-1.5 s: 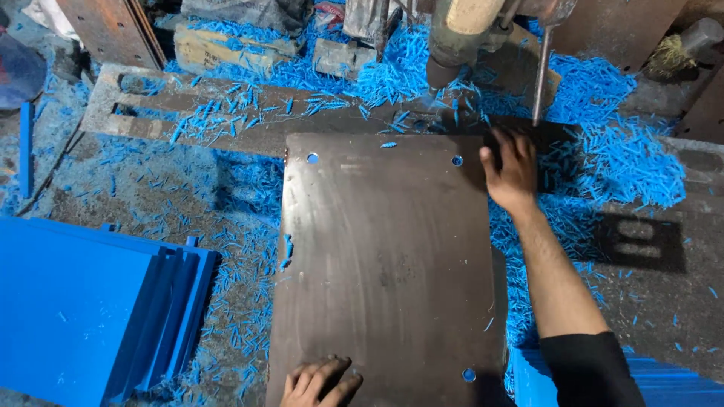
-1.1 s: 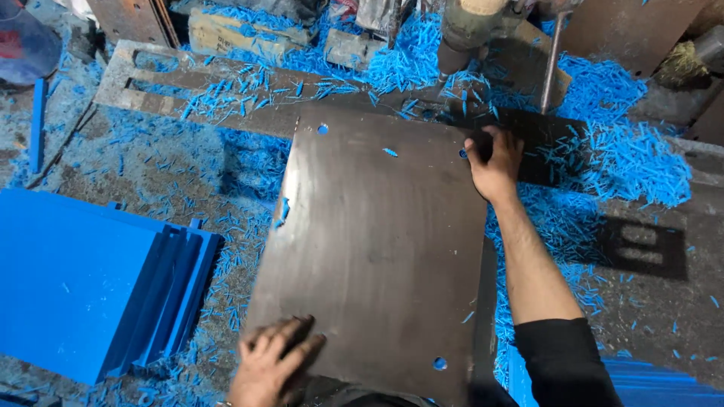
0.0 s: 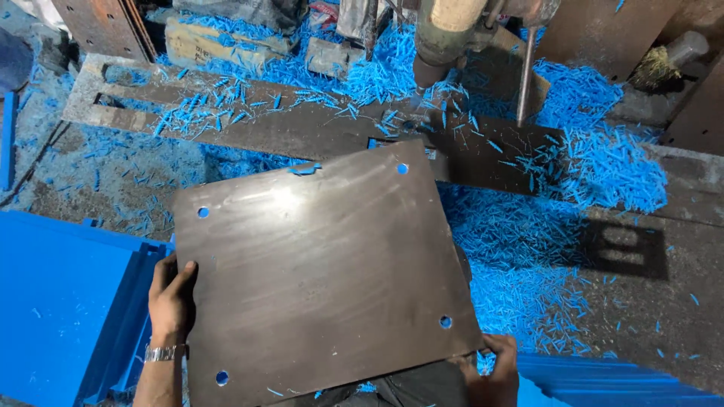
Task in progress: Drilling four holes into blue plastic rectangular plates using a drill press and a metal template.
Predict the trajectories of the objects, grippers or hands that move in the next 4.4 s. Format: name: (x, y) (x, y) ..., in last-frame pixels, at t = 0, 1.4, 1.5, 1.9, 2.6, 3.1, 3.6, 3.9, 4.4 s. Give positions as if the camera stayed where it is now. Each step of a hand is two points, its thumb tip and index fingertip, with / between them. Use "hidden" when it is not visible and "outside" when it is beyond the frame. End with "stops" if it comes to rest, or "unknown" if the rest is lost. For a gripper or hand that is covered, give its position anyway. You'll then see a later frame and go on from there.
brown metal template with four holes, stacked on blue plastic plates: (320, 275) (374, 205) (374, 206) (373, 208) (348, 218) (349, 217) (354, 223) stops
left hand: (190, 268)/(184, 255) (253, 239)/(227, 225) (255, 242)/(230, 227) (253, 246)/(230, 229) (246, 240)/(227, 226) (245, 227)/(208, 212) (397, 150)/(364, 104) (411, 147)/(370, 100) (413, 144)/(368, 105)
right hand: (458, 356)/(483, 337) (507, 288)/(533, 265) (511, 282)/(534, 261) (506, 279)/(528, 262) (487, 290)/(511, 270) (481, 283)/(507, 258) stops

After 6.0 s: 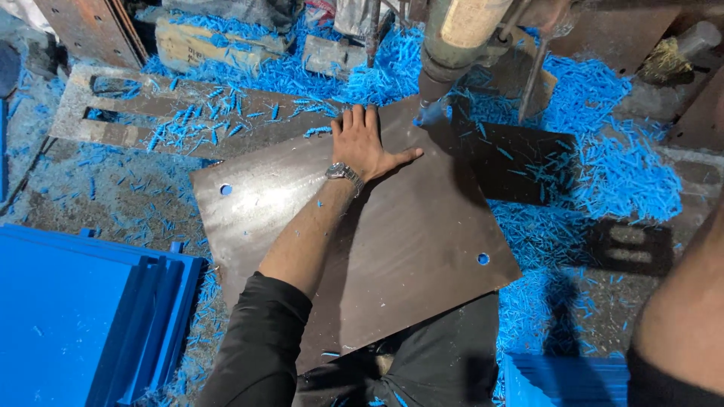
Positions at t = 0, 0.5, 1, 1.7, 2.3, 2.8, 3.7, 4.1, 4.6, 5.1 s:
drill press feed handle with metal spokes: hidden (597, 97) (578, 108) (572, 107) (563, 111) (558, 112) (554, 107) (550, 110) (546, 105) (539, 103)

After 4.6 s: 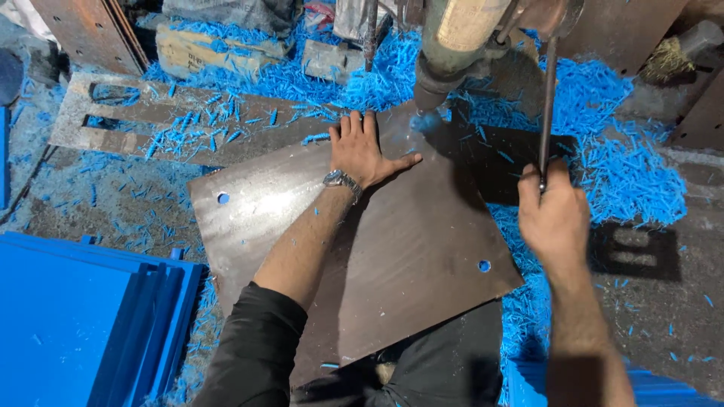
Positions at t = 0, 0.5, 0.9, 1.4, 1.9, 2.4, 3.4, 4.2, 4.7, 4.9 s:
drill press feed handle with metal spokes: (547, 111) (541, 108) (533, 110) (532, 101) (532, 98) (529, 91) (525, 82) (522, 74) (524, 64) (522, 59)
right hand: (529, 170)/(537, 181) (520, 167)/(526, 173) (510, 160)/(516, 167) (504, 155)/(508, 160) (500, 148)/(506, 153) (498, 138)/(501, 142) (498, 107)/(497, 121) (497, 91)/(505, 98) (495, 77)/(535, 66) (495, 79)/(536, 71)

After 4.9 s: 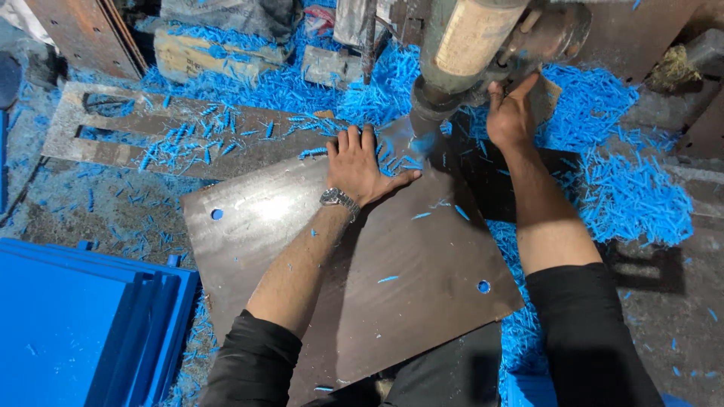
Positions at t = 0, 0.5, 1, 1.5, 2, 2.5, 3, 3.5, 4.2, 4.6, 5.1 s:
brown metal template with four holes, stacked on blue plastic plates: (352, 258) (352, 260) (355, 257) (358, 263) (356, 258) (358, 257) (355, 266) (356, 318) (362, 308) (365, 314) (353, 303)
drill press feed handle with metal spokes: (523, 66) (519, 56) (522, 44) (521, 54) (514, 52) (529, 114) (540, 104) (522, 131) stops
left hand: (420, 176)/(365, 127) (417, 175)/(364, 127) (417, 178)/(365, 127) (421, 180)/(364, 131) (412, 183)/(366, 131) (420, 176)/(367, 129) (421, 186)/(371, 139) (426, 249)/(411, 191) (193, 303)/(176, 294) outside/(218, 386) outside
right hand: (495, 87)/(538, 78) (496, 78)/(519, 66) (500, 68)/(506, 65) (503, 60)/(507, 55) (500, 62)/(496, 62) (494, 170)/(509, 175) (670, 30)/(622, 18) (417, 253)/(418, 250) (458, 210)/(477, 195) (477, 233)/(494, 219) (530, 201)/(548, 175)

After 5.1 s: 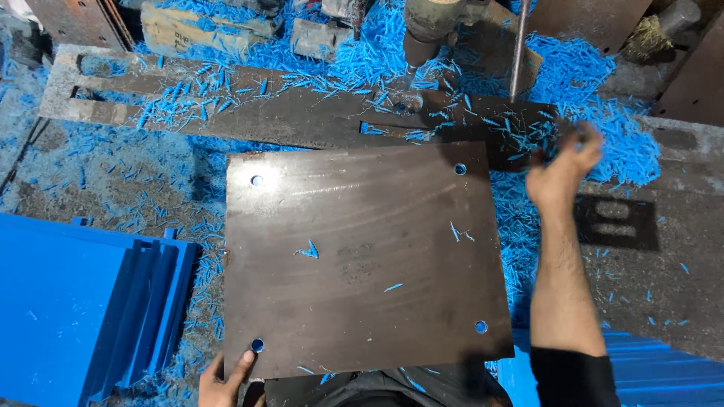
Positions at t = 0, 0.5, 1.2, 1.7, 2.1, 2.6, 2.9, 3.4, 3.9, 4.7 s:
brown metal template with four holes, stacked on blue plastic plates: (362, 258) (366, 251) (359, 248) (363, 270) (373, 229) (370, 224) (372, 227) (374, 225) (369, 227) (376, 229)
left hand: (251, 359)/(246, 352) (227, 304)/(203, 300) (227, 182)/(218, 194) (261, 213)/(249, 213) (263, 181)/(258, 177) (260, 178)/(254, 178) (262, 180)/(254, 179) (269, 179)/(256, 181) (263, 182)/(251, 184) (411, 126)/(379, 84)
right hand: (537, 159)/(556, 132) (485, 190)/(510, 174) (485, 307)/(528, 303) (480, 358)/(511, 340) (486, 351)/(511, 325) (481, 338)/(513, 309) (480, 338)/(512, 312) (482, 341)/(514, 315) (478, 337)/(510, 309) (483, 337)/(516, 310)

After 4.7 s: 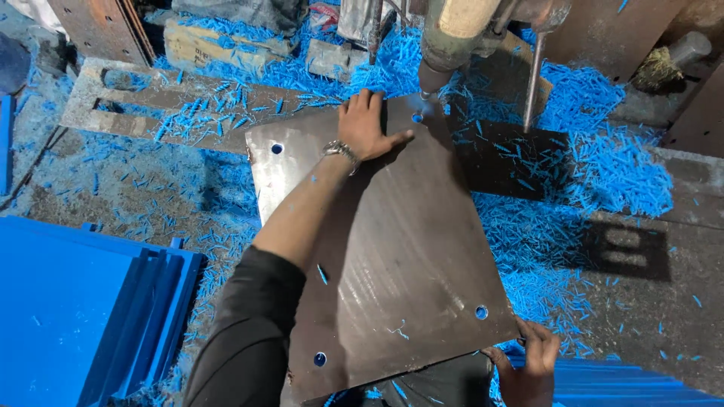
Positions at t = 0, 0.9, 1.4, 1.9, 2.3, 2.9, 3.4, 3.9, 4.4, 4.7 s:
drill press feed handle with metal spokes: (534, 81) (534, 81) (534, 81) (559, 82) (580, 83) (567, 92) (566, 92) (564, 91) (556, 93) (555, 93)
right hand: (483, 348)/(516, 320) (481, 342)/(515, 315) (595, 235)/(638, 200) unknown

